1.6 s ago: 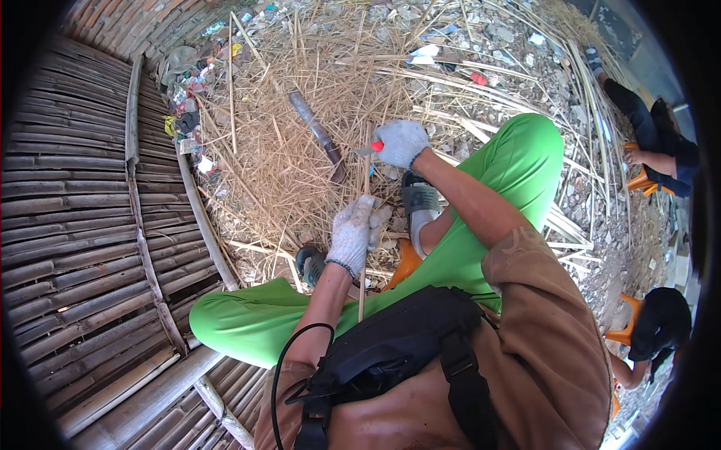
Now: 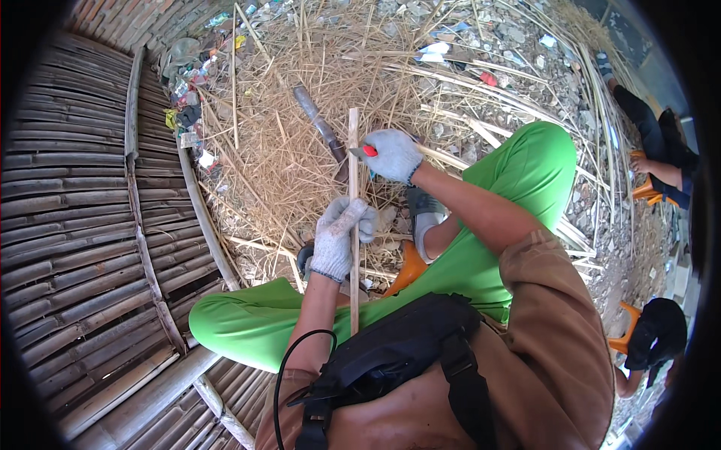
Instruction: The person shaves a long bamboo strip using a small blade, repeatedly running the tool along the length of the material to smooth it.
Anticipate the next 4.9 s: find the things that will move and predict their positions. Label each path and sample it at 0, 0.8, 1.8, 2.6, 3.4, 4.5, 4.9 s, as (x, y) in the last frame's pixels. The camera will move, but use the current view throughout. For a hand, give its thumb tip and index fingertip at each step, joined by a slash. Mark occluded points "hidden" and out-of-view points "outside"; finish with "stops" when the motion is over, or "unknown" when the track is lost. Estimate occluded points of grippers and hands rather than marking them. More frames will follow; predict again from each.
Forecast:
straight pale bamboo strip: (354, 219) (361, 228) (327, 238) (353, 232) (338, 236) stops
red utility knife: (368, 151) (371, 148) (354, 152) (359, 154) (344, 161) (354, 138) (353, 138)
left hand: (359, 202)/(361, 202) (364, 198)/(371, 212) (326, 211)/(335, 221) (355, 206)/(362, 218) (340, 218)/(344, 226) (341, 222)/(343, 216) (334, 221)/(337, 211)
right hand: (358, 155)/(371, 154) (377, 151)/(383, 146) (354, 152)/(365, 153) (365, 156)/(369, 155) (348, 166)/(356, 164) (348, 145)/(358, 147) (349, 146)/(358, 146)

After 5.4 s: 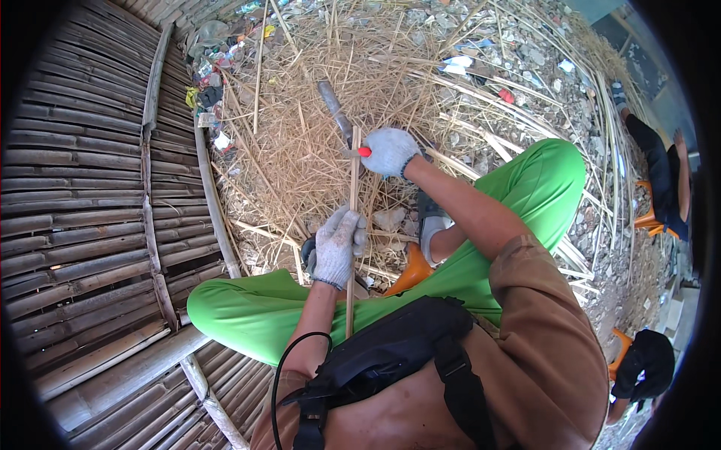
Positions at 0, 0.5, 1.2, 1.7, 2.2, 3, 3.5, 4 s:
straight pale bamboo strip: (353, 225) (361, 227) (366, 224) (353, 228) (355, 229) (350, 230) (369, 251) (252, 181)
red utility knife: (363, 152) (422, 104) (412, 111) (365, 155) (427, 102) (407, 96) (447, 48) outside
left hand: (354, 215)/(356, 208) (359, 224)/(368, 235) (363, 230)/(364, 224) (353, 219)/(356, 213) (354, 227)/(361, 228) (347, 220)/(369, 229) (360, 281)/(367, 284) (259, 252)/(261, 250)
right hand: (368, 158)/(375, 156) (414, 113)/(423, 116) (406, 118)/(416, 121) (369, 162)/(377, 159) (415, 109)/(425, 114) (395, 101)/(408, 110) (428, 53)/(427, 62) outside

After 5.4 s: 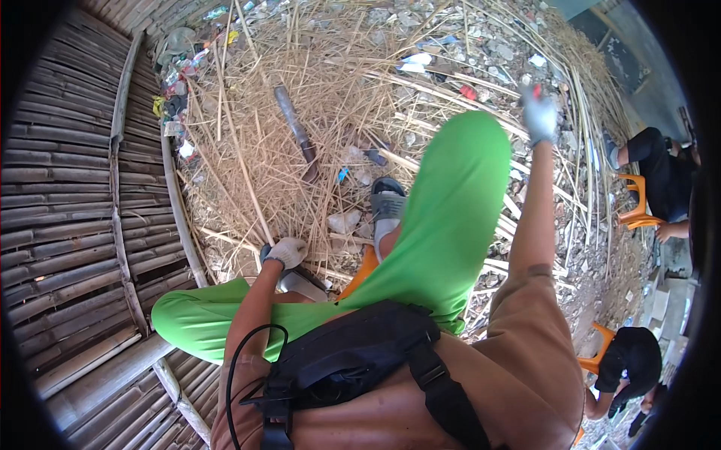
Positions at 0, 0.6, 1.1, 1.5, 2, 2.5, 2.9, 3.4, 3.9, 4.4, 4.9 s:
red utility knife: (537, 90) (481, 183) (487, 165) (479, 151) (480, 150) (477, 120) (472, 118) (504, 95) (621, 21) (516, 2) (498, 156)
thin bamboo strip: (473, 81) (473, 81) (473, 81) (473, 81) (473, 81) (473, 81) (494, 98) (516, 94) (613, 29) outside (443, 58)
left hand: (307, 250)/(305, 250) (304, 257)/(301, 257) (298, 255)/(299, 250) (294, 257)/(296, 250) (296, 256)/(297, 251) (296, 258)/(295, 255) (295, 259)/(292, 254) (291, 249)/(291, 243) (259, 201)/(256, 182) (237, 210)/(231, 193) (252, 221)/(249, 212)
right hand: (516, 90)/(519, 100) (482, 184)/(485, 185) (486, 167)/(489, 166) (484, 152)/(485, 146) (485, 153)/(486, 149) (478, 124)/(480, 120) (472, 118)/(475, 117) (502, 97)/(508, 96) (618, 33)/(617, 26) (513, 10)/(518, 6) (496, 155)/(498, 154)

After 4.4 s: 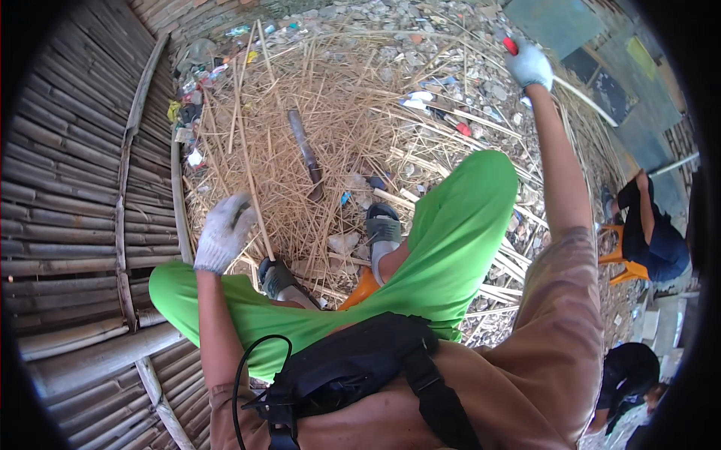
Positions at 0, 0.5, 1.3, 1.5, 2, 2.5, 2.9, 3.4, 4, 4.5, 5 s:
red utility knife: (510, 45) (487, 189) (511, 109) (460, 36) (252, 144) (373, 175) (418, 191) stops
dark machete: (306, 152) (306, 152) (306, 152) (306, 152) (306, 152) (306, 152) (305, 152) (313, 124) (330, 115) (266, 181) (273, 195)
thin bamboo strip: (479, 43) (439, 95) stops
long rough bamboo strip: (506, 190) (503, 191) (540, 128) (507, 56) (237, 178) (144, 211) (132, 233) (101, 235) (87, 130) (106, 134) (101, 199)
left hand: (251, 211)/(246, 196) (258, 229)/(255, 221) (259, 204)/(256, 194) (247, 172)/(245, 151) (106, 179)/(108, 162) (67, 276)/(68, 274) (66, 279)/(66, 269) unknown
right hand: (507, 52)/(511, 49) (486, 187)/(487, 186) (517, 115)/(515, 112) (464, 52)/(462, 47) (254, 156)/(253, 134) (363, 176)/(376, 168) (314, 179)/(325, 171) (330, 141)/(340, 137) (318, 134)/(325, 140) (267, 197)/(278, 201) (286, 213)/(297, 214)

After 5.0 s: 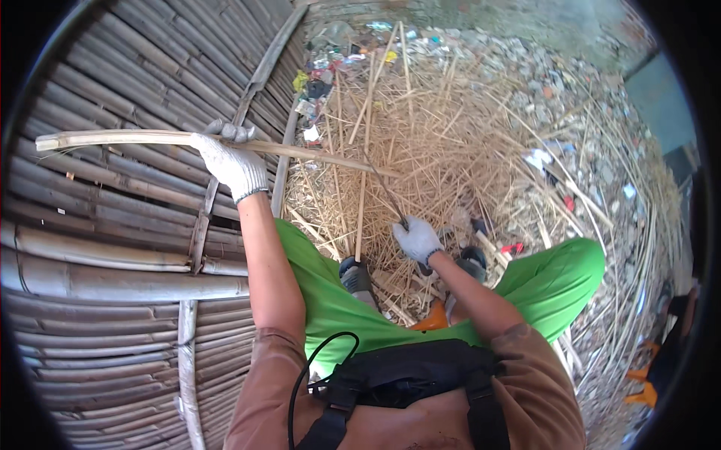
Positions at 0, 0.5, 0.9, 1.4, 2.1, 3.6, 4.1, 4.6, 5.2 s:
dark machete: (394, 205) (359, 182) (360, 194) (330, 189) (398, 211) (424, 228) (434, 231) (436, 226) (420, 214)
long rough bamboo strip: (220, 142) (215, 128) (219, 132) (234, 155) (252, 156) (228, 168) (238, 173) (196, 195) (236, 166)
left hand: (186, 138)/(220, 124) (215, 128)/(248, 124) (217, 129)/(248, 128) (204, 151)/(244, 153) (200, 156)/(242, 160) (133, 189)/(154, 190) (151, 160)/(175, 166) (94, 245)/(110, 233) (171, 157)/(205, 163)
right hand: (396, 225)/(404, 229) (373, 213)/(382, 214) (367, 208)/(375, 209) (358, 220)/(368, 224) (389, 223)/(389, 240) (416, 251)/(421, 256) (422, 245)/(423, 254) (424, 242)/(423, 252) (411, 236)/(414, 237)

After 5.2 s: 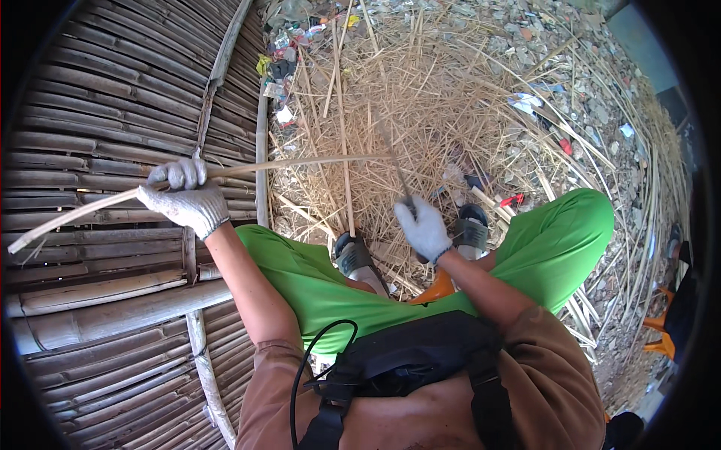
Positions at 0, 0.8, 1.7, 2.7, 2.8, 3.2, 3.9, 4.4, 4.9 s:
dark machete: (402, 182) (384, 203) (410, 206) (387, 198) (372, 191) (403, 191) (382, 205) (391, 197) (422, 197)
long rough bamboo strip: (197, 177) (219, 163) (209, 169) (213, 164) (220, 162) (222, 158) (208, 157) (225, 152) (221, 149)
left hand: (133, 187)/(166, 183) (144, 174)/(181, 172) (133, 177)/(168, 174) (135, 171)/(171, 169) (136, 176)/(172, 164) (140, 163)/(178, 160) (143, 156)/(172, 151) (145, 157)/(189, 146) (154, 152)/(193, 141)
right hand: (398, 207)/(403, 206) (387, 215)/(392, 221) (415, 233)/(426, 232) (401, 229)/(407, 221) (391, 220)/(396, 215) (408, 206)/(411, 209) (410, 236)/(409, 227) (397, 209)/(400, 216) (423, 209)/(430, 217)

